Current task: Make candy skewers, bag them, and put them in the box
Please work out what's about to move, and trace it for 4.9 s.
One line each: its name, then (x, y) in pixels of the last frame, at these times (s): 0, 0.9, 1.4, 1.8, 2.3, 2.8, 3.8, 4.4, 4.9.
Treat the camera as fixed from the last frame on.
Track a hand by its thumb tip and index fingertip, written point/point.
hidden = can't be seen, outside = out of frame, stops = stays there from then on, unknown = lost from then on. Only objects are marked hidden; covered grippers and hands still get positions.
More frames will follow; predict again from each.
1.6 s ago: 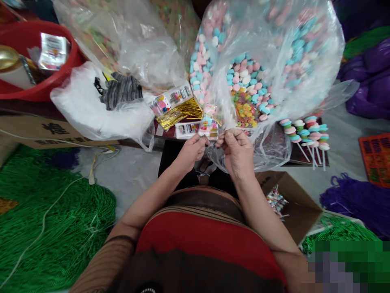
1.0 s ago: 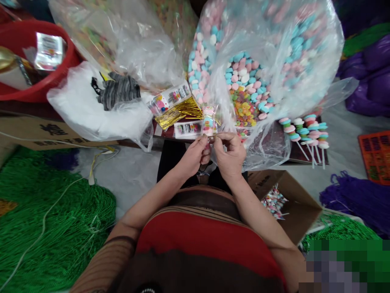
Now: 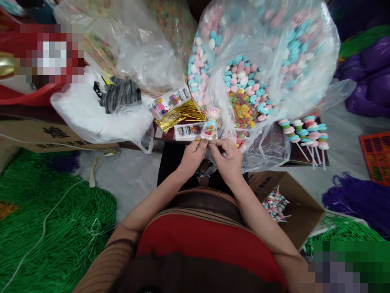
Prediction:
bagged candy skewer: (211, 125) (228, 144) (218, 128) (219, 128) (220, 130) (217, 128) (224, 134) (217, 132) (218, 127)
gold twist tie: (208, 141) (210, 165) (211, 147) (210, 144) (212, 143) (211, 143) (212, 151) (209, 143) (210, 141)
left hand: (209, 137)/(206, 145) (215, 157)/(207, 170) (216, 144)/(212, 154) (214, 139)/(209, 151) (210, 138)/(208, 150) (207, 138)/(205, 146) (210, 147)/(210, 146) (208, 140)/(206, 148) (210, 142)/(209, 147)
right hand: (211, 144)/(208, 146) (215, 157)/(212, 147) (211, 141)/(213, 148) (213, 141)/(213, 148) (214, 142)/(213, 148) (212, 148)/(214, 138) (211, 147)/(214, 152) (214, 145)/(208, 143) (213, 144)/(210, 146)

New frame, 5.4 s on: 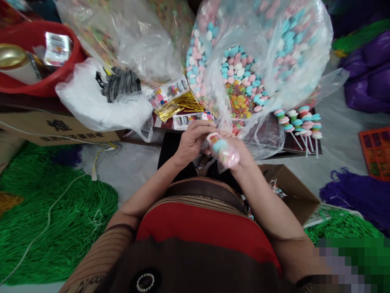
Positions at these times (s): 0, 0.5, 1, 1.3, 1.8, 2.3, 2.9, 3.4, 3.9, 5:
bagged candy skewer: (222, 150) (209, 126) (205, 122) (219, 140) (313, 172) hidden hidden hidden hidden hidden
clear printed candy bag: hidden hidden hidden (200, 118) (200, 118) (204, 119) (232, 119) (246, 126) (254, 130) (238, 127)
left hand: (213, 130)/(215, 132) (186, 108)/(217, 134) (207, 121)/(216, 135) (211, 152)/(224, 155) (205, 129)/(208, 127) (198, 114)/(197, 116) (219, 122)/(214, 125) (228, 134)/(218, 135) (230, 134)/(218, 142) (220, 124)/(212, 136)
right hand: (210, 137)/(214, 139) (218, 132)/(214, 137) (214, 142)/(210, 148) (221, 136)/(223, 140) (317, 176)/(323, 174) (293, 182)/(295, 183) (234, 125)/(226, 132) (239, 130)/(235, 128) (245, 133)/(238, 141) (297, 133)/(289, 136)

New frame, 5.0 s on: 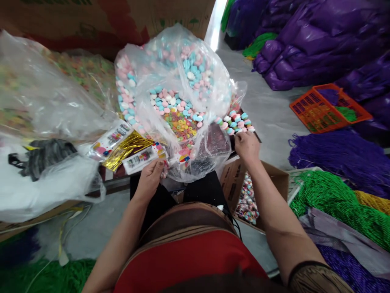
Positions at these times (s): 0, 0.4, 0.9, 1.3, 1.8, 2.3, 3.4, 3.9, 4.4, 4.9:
clear printed candy bag: (171, 164) (167, 164) (169, 169) (172, 174) (166, 173) (147, 172) (140, 164) (138, 168) (138, 171) (142, 172)
pastel candy skewer: (225, 125) (212, 147) (201, 160) (200, 166) (196, 164) (184, 164) (162, 164) (169, 168) stops
left hand: (163, 160)/(166, 169) (154, 165)/(162, 169) (158, 168)/(168, 170) (170, 171)/(173, 174) (147, 158)/(173, 159) (165, 165)/(172, 165) (167, 157)/(170, 165) (129, 147)/(139, 149) (133, 147)/(142, 150) (154, 154)/(160, 156)
right hand: (237, 135)/(234, 138) (229, 150)/(228, 151) (220, 158)/(220, 160) (219, 161)/(219, 163) (212, 165)/(212, 166) (203, 169)/(201, 170) (182, 179)/(180, 178) (192, 175)/(191, 175) (190, 179)/(191, 186) (186, 179)/(185, 178)

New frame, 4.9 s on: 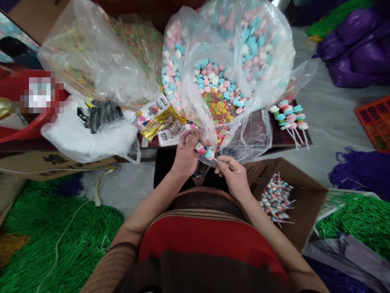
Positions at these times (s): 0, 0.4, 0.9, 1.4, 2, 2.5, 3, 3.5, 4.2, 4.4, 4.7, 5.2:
clear printed candy bag: (189, 140) (194, 136) (201, 134) (198, 136) (198, 137) (193, 140) (216, 147) (219, 138) (140, 124) (141, 122) stops
pastel candy skewer: (200, 148) (200, 145) (205, 140) (201, 139) (197, 135) (193, 140) (216, 147) (219, 138) (140, 124) (141, 122) stops
left hand: (196, 127)/(198, 131) (208, 135)/(208, 137) (212, 146)/(212, 138) (209, 144)/(214, 145) (200, 140)/(204, 135) (209, 142)/(214, 144) (223, 162)/(214, 176) (210, 148)/(211, 162) (148, 126)/(156, 136) stops
right hand: (217, 161)/(215, 161) (214, 162)/(212, 165) (213, 158)/(209, 163) (211, 155)/(208, 162) (211, 157)/(206, 163) (205, 160)/(202, 167) (217, 145)/(208, 134) (218, 136)/(213, 127) (180, 119)/(176, 122) (177, 116)/(177, 118) (178, 112)/(178, 115) (173, 113)/(172, 113)

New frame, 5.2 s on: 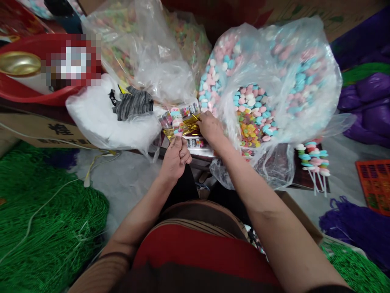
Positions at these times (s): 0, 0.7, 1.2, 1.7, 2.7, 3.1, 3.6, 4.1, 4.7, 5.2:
clear printed candy bag: (177, 121) (181, 125) (207, 131) (215, 132) (226, 133) (226, 133) (236, 151) (224, 149) (293, 215) hidden
pastel candy skewer: (177, 121) (181, 125) (207, 131) (215, 132) (226, 133) (226, 133) (236, 151) (224, 148) (295, 217) hidden
gold twist tie: (196, 118) (205, 117) (202, 142) (207, 146) (217, 149) (220, 150) (240, 147) (222, 165) hidden hidden
clear printed candy bag: hidden hidden hidden (197, 145) (197, 145) (197, 145) (197, 145) (197, 145) (197, 145) (211, 144)
left hand: (179, 131)/(185, 142) (185, 133)/(187, 145) (200, 145)/(201, 151) (209, 140)/(207, 150) (219, 144)/(213, 155) (222, 151)/(217, 156) (231, 153)/(236, 173) (224, 149)/(224, 167) (209, 145)/(208, 138) (208, 132)/(204, 135)
right hand: (200, 120)/(198, 119) (207, 115)/(205, 116) (204, 145)/(201, 147) (212, 148)/(211, 153) (219, 150)/(216, 154) (223, 152)/(220, 155) (239, 150)/(234, 151) (230, 165)/(225, 167) (290, 198)/(289, 202) (286, 192)/(282, 192)

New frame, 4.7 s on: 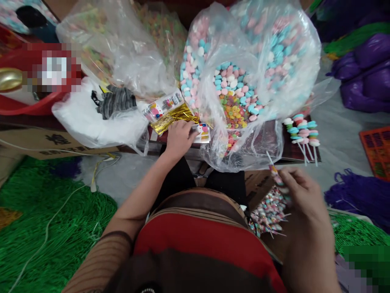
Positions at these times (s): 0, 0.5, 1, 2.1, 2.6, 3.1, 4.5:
clear printed candy bag: (195, 133) (195, 130) (216, 140) (222, 147) (214, 138) (206, 134) (216, 154)
pastel candy skewer: (302, 126) (302, 126) (302, 126) (302, 126) (302, 126) (311, 130) (242, 157)
left hand: (195, 132)/(195, 126) (193, 120)/(190, 124) (216, 141)/(214, 131) (218, 142)/(205, 154) (206, 134)/(204, 150) (203, 130)/(196, 147) (210, 145)/(199, 159)
right hand: (277, 170)/(278, 175) (272, 165)/(270, 166) (220, 142)/(219, 142) (234, 139)/(235, 158) (312, 137)/(306, 139) (312, 140)/(300, 144) (269, 160)/(265, 160)

